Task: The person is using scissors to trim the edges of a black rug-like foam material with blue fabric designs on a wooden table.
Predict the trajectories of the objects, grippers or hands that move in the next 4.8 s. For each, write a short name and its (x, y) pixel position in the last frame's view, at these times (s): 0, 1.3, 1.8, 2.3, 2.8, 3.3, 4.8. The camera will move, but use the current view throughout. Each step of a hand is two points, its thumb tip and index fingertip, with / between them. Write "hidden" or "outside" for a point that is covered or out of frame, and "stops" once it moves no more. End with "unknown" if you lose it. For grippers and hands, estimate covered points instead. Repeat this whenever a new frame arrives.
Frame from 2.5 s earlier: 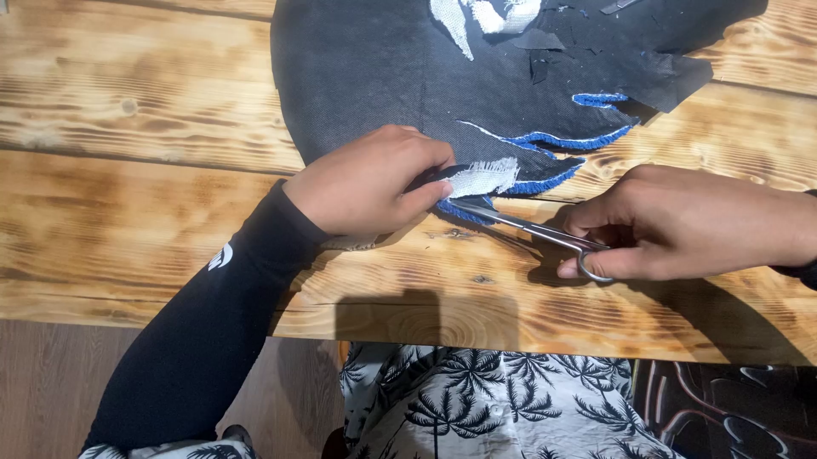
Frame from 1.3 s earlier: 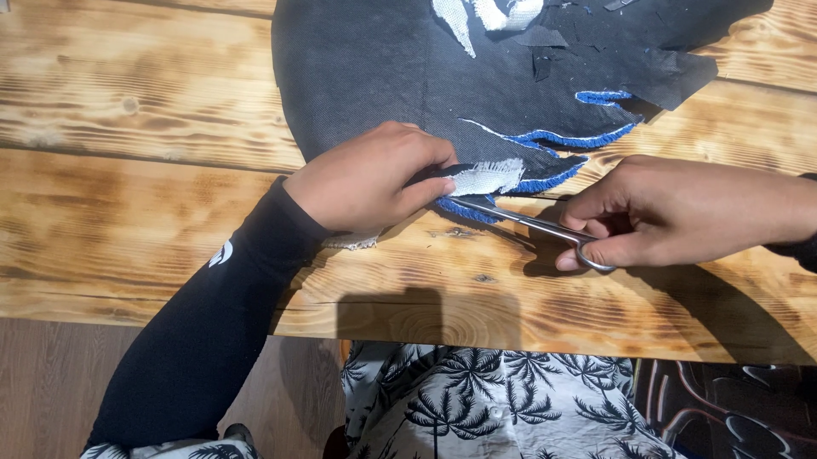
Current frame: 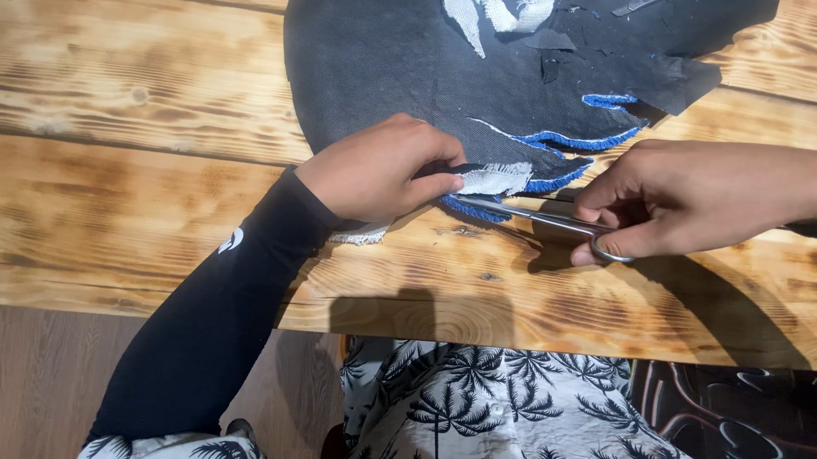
right hand: (600, 255)/(648, 227) (592, 256)/(632, 242) (576, 260)/(618, 243) (579, 267)/(599, 263) (583, 264)/(591, 263) (587, 253)/(606, 263) (595, 247)/(646, 226)

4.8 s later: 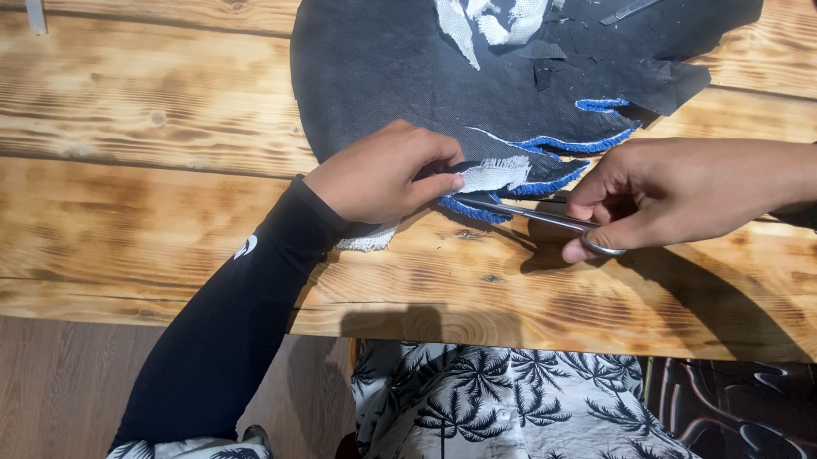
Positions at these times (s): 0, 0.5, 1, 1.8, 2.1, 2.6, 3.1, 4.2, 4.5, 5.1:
metal scissors: (531, 214) (526, 209) (522, 211) (525, 211) (520, 212) (519, 211) (517, 212) (638, 143) (608, 202) (531, 233)
black-backed rug with blue and white edges: (476, 93) (475, 93) (476, 93) (479, 93) (479, 93) (476, 92) (477, 92) (487, 79) (480, 72) (470, 80)
left hand: (461, 182)/(449, 183) (461, 182)/(449, 183) (460, 180)/(451, 180) (464, 177)/(454, 179) (463, 175)/(454, 178) (460, 176)/(455, 176) (462, 176)/(454, 175) (443, 187)/(436, 176) stops
right hand: (588, 245)/(637, 223) (580, 247)/(618, 236) (573, 250)/(614, 245) (577, 259)/(572, 229) (578, 259)/(585, 232) (571, 255)/(582, 235) (566, 260)/(594, 242) (627, 198)/(613, 203) (636, 247)/(616, 213) (562, 289)/(560, 276)

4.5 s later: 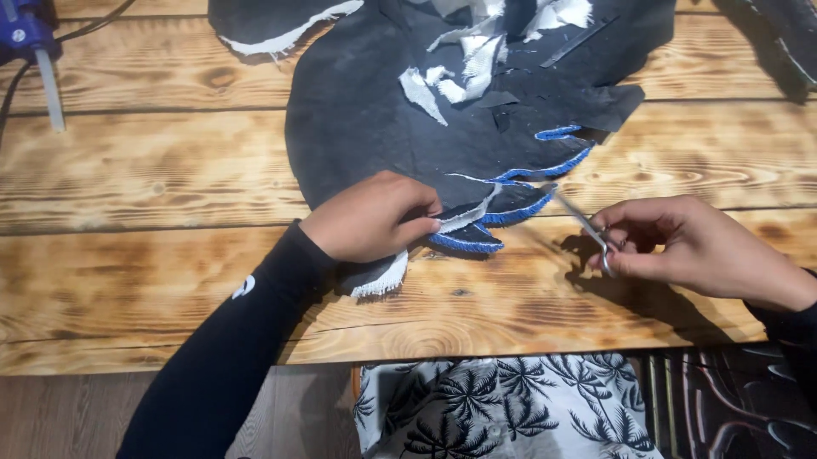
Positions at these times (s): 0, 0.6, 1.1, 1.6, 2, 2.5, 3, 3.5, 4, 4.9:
metal scissors: (583, 223) (512, 256) (510, 251) (508, 241) stops
right hand: (614, 262)/(593, 233) (545, 304)/(545, 294) (548, 300)/(559, 288) (550, 278)/(564, 261) (530, 289)/(537, 254) (552, 286)/(555, 248) (549, 285)/(567, 259) (552, 274)/(572, 253) (545, 294)/(585, 262) (536, 296)/(578, 263)

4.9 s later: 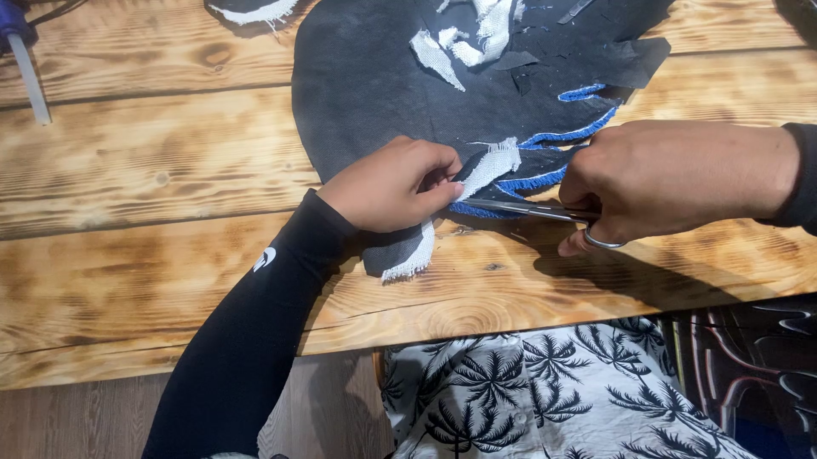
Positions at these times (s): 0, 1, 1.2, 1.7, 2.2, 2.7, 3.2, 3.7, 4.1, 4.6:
right hand: (571, 263)/(612, 225) (572, 252)/(614, 216) (579, 234)/(603, 210) (567, 255)/(612, 215) (582, 228)/(592, 201) (577, 234)/(595, 208) (574, 237)/(603, 205) (572, 247)/(609, 212) (568, 250)/(600, 215) (586, 256)/(642, 212)

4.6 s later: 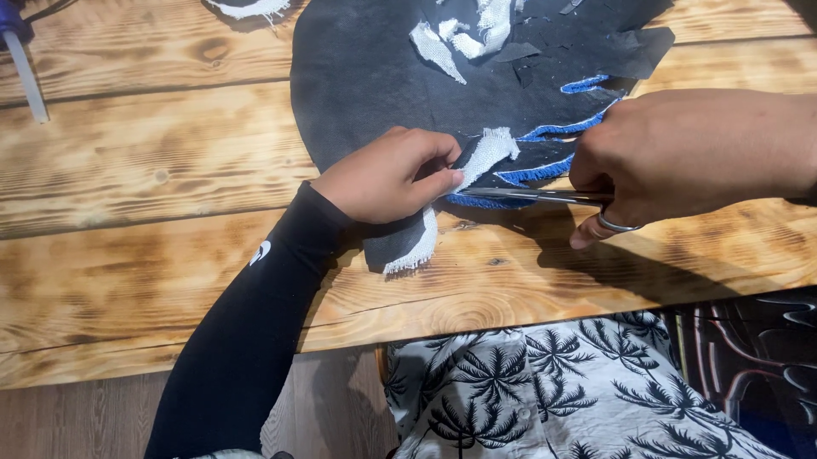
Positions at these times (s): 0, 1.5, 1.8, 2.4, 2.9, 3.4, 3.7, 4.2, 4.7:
metal scissors: (539, 195) (532, 194) (524, 196) (522, 196) (525, 202) stops
left hand: (462, 174)/(444, 177) (463, 176)/(452, 176) (464, 174)/(452, 174) (449, 212)/(442, 173) (436, 188)/(441, 181) stops
right hand: (585, 250)/(642, 205) (580, 237)/(608, 196) (576, 236)/(595, 195) (584, 211)/(592, 194) (564, 252)/(609, 212) (580, 232)/(581, 209) (560, 242)/(598, 213) (563, 238)/(585, 209) (555, 259)/(606, 217)

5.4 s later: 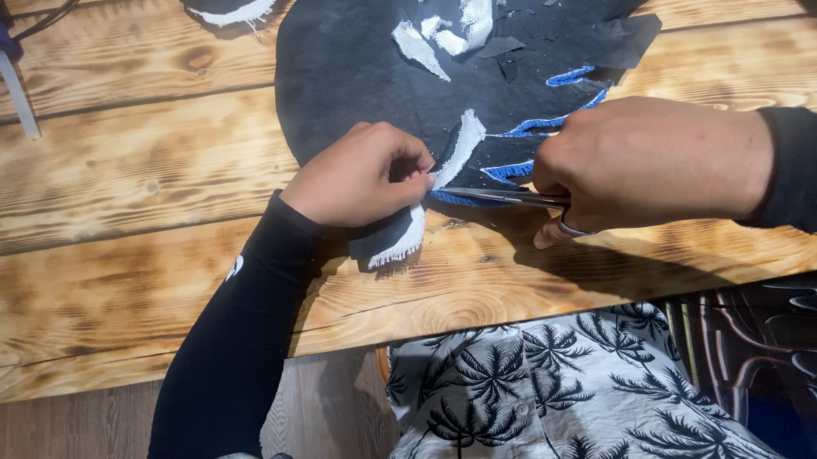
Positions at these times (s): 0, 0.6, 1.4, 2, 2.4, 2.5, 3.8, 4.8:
right hand: (546, 253)/(589, 206) (549, 254)/(600, 210) (552, 233)/(571, 202) (546, 250)/(578, 211) (551, 252)/(589, 209) (548, 255)/(580, 216) (570, 246)/(613, 205) (561, 246)/(615, 206)

